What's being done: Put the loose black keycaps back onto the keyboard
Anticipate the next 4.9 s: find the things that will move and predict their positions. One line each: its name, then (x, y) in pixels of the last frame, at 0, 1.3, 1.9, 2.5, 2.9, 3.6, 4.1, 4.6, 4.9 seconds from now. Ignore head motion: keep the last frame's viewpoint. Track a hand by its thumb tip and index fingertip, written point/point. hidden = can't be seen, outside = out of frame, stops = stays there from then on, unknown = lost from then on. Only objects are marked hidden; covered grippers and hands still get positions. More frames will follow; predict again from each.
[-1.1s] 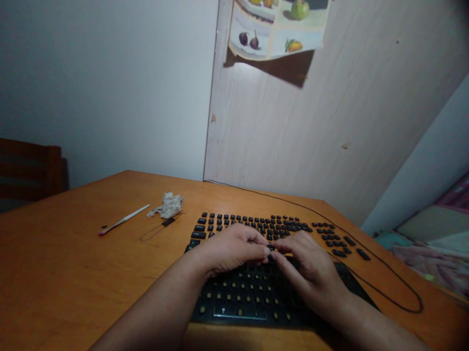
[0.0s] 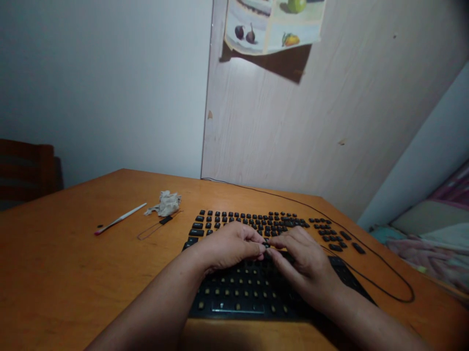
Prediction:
small black keycap: (267, 247) (278, 252) stops
left hand: (267, 251)/(266, 255) (255, 242)/(254, 251) (259, 251)/(267, 250) (258, 250)/(260, 252) (266, 249)/(270, 251) (266, 255)/(277, 258) stops
right hand: (276, 252)/(270, 248) (281, 254)/(281, 256) (282, 254)/(282, 256) (281, 253)/(282, 256) (282, 253)/(283, 256) (282, 254)/(282, 258) (282, 255)/(281, 260) (289, 257)/(279, 260) (289, 262)/(280, 265)

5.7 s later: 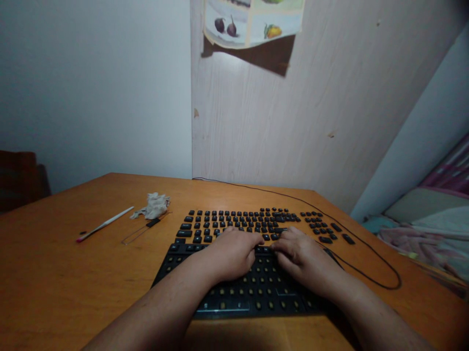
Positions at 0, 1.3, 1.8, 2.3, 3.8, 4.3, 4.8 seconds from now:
small black keycap: (262, 210) (262, 210) (262, 210) (262, 210) (264, 205) (275, 234) (275, 245)
left hand: (252, 251)/(262, 251) (249, 247)/(257, 247) (249, 248)/(259, 244) (248, 251)/(254, 252) (249, 255)/(253, 255) (250, 254)/(255, 254) (250, 255)/(259, 255)
right hand: (280, 255)/(275, 260) (280, 249)/(273, 253) (291, 227)/(284, 225) (273, 208)/(272, 209) (265, 206)/(266, 208) (281, 237)/(282, 236) (279, 251)/(279, 251)

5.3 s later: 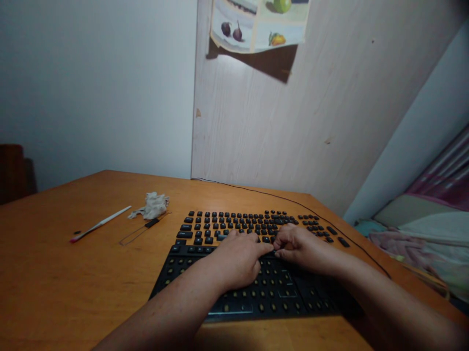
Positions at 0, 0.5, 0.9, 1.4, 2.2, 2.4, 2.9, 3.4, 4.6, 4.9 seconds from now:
left hand: (258, 261)/(273, 252) (261, 261)/(279, 257) (259, 259)/(274, 254) (258, 258)/(273, 253) (260, 260)/(277, 256) (261, 260)/(275, 256) (261, 260)/(274, 255) (259, 258)/(276, 253) (245, 237)/(244, 246) (247, 241)/(243, 251)
right hand: (280, 255)/(278, 254) (281, 255)/(279, 256) (281, 254)/(280, 254) (280, 254)/(279, 254) (281, 254)/(277, 256) (281, 253)/(277, 257) (283, 252)/(277, 255) (286, 260)/(280, 267) (290, 262)/(278, 258) (290, 260)/(278, 257)

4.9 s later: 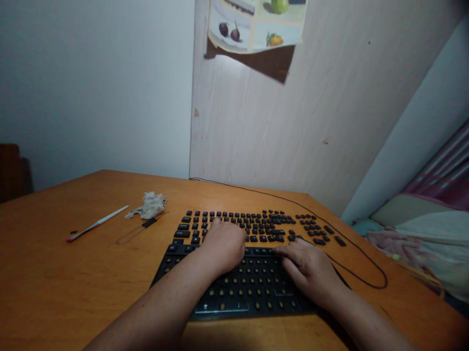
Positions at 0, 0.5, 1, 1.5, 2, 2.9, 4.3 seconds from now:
small black keycap: (265, 212) (265, 212) (265, 212) (265, 212) (265, 212) (265, 211) (281, 245)
left hand: (244, 240)/(240, 250) (244, 241)/(239, 250) (244, 241)/(239, 250) (244, 242)/(240, 250) (256, 252)/(249, 251) (255, 254)/(250, 257) (258, 254)/(251, 256)
right hand: (286, 258)/(274, 256) (285, 260)/(273, 257) (285, 259)/(274, 256) (295, 246)/(285, 243) (297, 226)/(293, 227) (266, 211)/(264, 210) (283, 250)/(283, 256)

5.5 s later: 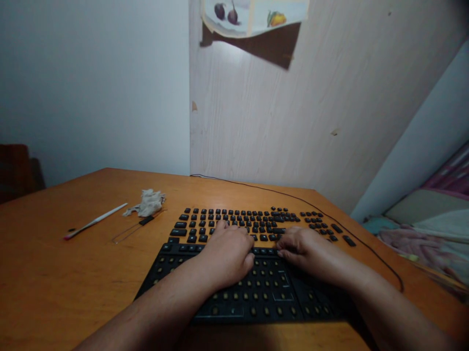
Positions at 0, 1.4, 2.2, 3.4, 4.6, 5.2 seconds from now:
right hand: (282, 253)/(283, 258) (291, 252)/(288, 259) (288, 258)/(282, 263) (305, 216)/(302, 219) (277, 206)/(278, 206) (274, 208)/(274, 208)

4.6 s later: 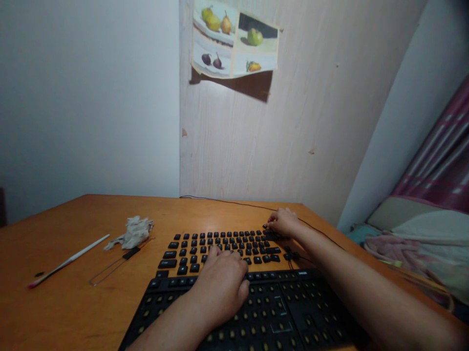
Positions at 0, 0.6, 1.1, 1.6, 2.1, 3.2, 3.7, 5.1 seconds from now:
small black keycap: (266, 226) (265, 227) (265, 226) (281, 248) (286, 267) (284, 271) stops
right hand: (269, 224)/(270, 224) (266, 226)/(266, 226) (267, 222)/(268, 224) (282, 248)/(285, 252) (288, 269)/(288, 272) (286, 274)/(284, 278) stops

